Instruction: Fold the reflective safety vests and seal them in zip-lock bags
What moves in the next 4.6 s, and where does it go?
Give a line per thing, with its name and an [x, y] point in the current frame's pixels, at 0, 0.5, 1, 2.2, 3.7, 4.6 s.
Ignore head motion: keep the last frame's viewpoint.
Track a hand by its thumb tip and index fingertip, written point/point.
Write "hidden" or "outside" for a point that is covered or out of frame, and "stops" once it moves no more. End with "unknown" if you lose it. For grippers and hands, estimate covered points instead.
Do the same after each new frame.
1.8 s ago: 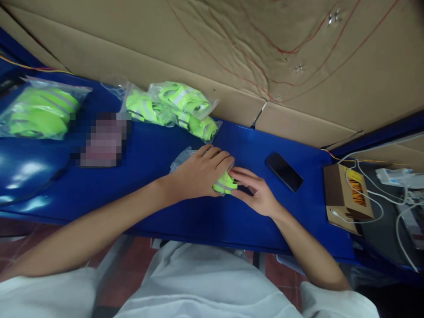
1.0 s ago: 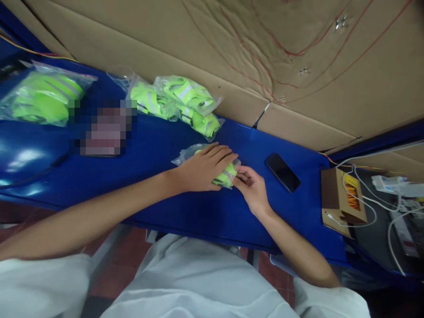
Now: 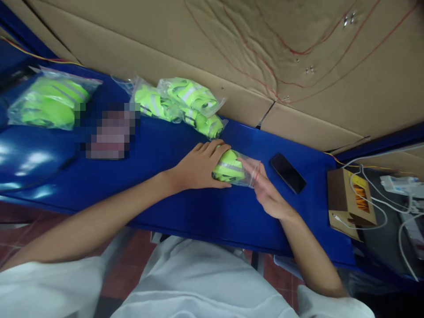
neon safety vest in zip-lock bag: [225, 168] [230, 166] [230, 202] [230, 205] [219, 209] [220, 205]
left hand: [229, 185]/[230, 147] [224, 182]/[225, 150] [224, 171]/[230, 165] [226, 176]/[221, 177] [234, 185]/[237, 188] [232, 177]/[230, 180]

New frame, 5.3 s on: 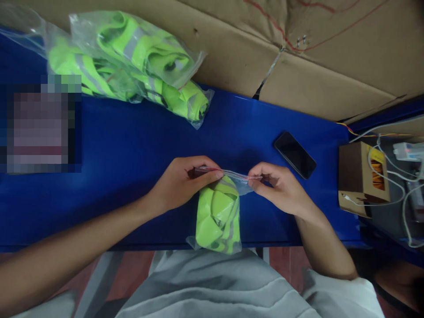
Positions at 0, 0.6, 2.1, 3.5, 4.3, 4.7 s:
neon safety vest in zip-lock bag: [219, 212] [223, 217] [222, 201] [205, 168] [166, 140] [166, 140]
left hand: [227, 174]/[222, 177] [229, 181]/[226, 183] [218, 160]/[221, 164] [179, 157]/[191, 116] [220, 226]/[217, 222] [225, 204]/[240, 199]
right hand: [248, 182]/[248, 184] [242, 184]/[242, 185] [252, 170]/[259, 181] [245, 171]/[235, 160] [222, 204]/[210, 203] [236, 164]/[224, 157]

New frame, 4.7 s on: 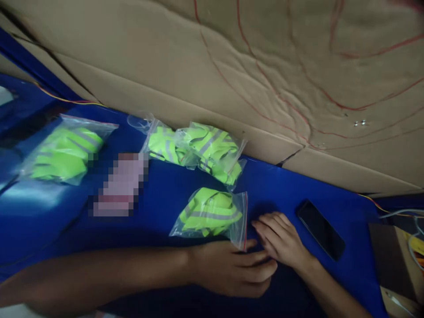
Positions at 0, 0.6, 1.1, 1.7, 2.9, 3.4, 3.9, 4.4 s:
neon safety vest in zip-lock bag: [224, 171] [224, 171] [224, 171] [224, 171] [274, 209] [266, 211] stops
left hand: [253, 285]/[267, 279] [242, 285]/[265, 256] [249, 282]/[261, 253] [248, 276]/[257, 248] [255, 240]/[252, 239] [248, 237]/[247, 240] [249, 239]/[246, 246] [253, 248]/[252, 246]
right hand: [263, 232]/[252, 223] [256, 224]/[251, 200] [258, 224]/[254, 202] [270, 207]/[262, 192] [272, 247]/[261, 238] [257, 246]/[257, 237] [262, 245]/[257, 245] [259, 250]/[256, 250]

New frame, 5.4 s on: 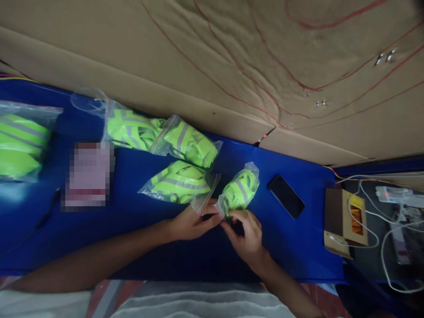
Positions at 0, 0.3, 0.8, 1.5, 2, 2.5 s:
neon safety vest in zip-lock bag: [239, 191] [237, 191] [241, 190] [243, 183] [238, 200] [240, 207]
left hand: [222, 215]/[228, 219] [224, 218]/[223, 221] [222, 228]/[225, 236] [216, 211]/[231, 195] [220, 220]/[221, 203] [222, 225]/[224, 197]
right hand: [226, 220]/[227, 216] [234, 217]/[232, 223] [248, 219]/[246, 223] [257, 198]/[262, 180] [253, 202]/[248, 193] [250, 208]/[261, 204]

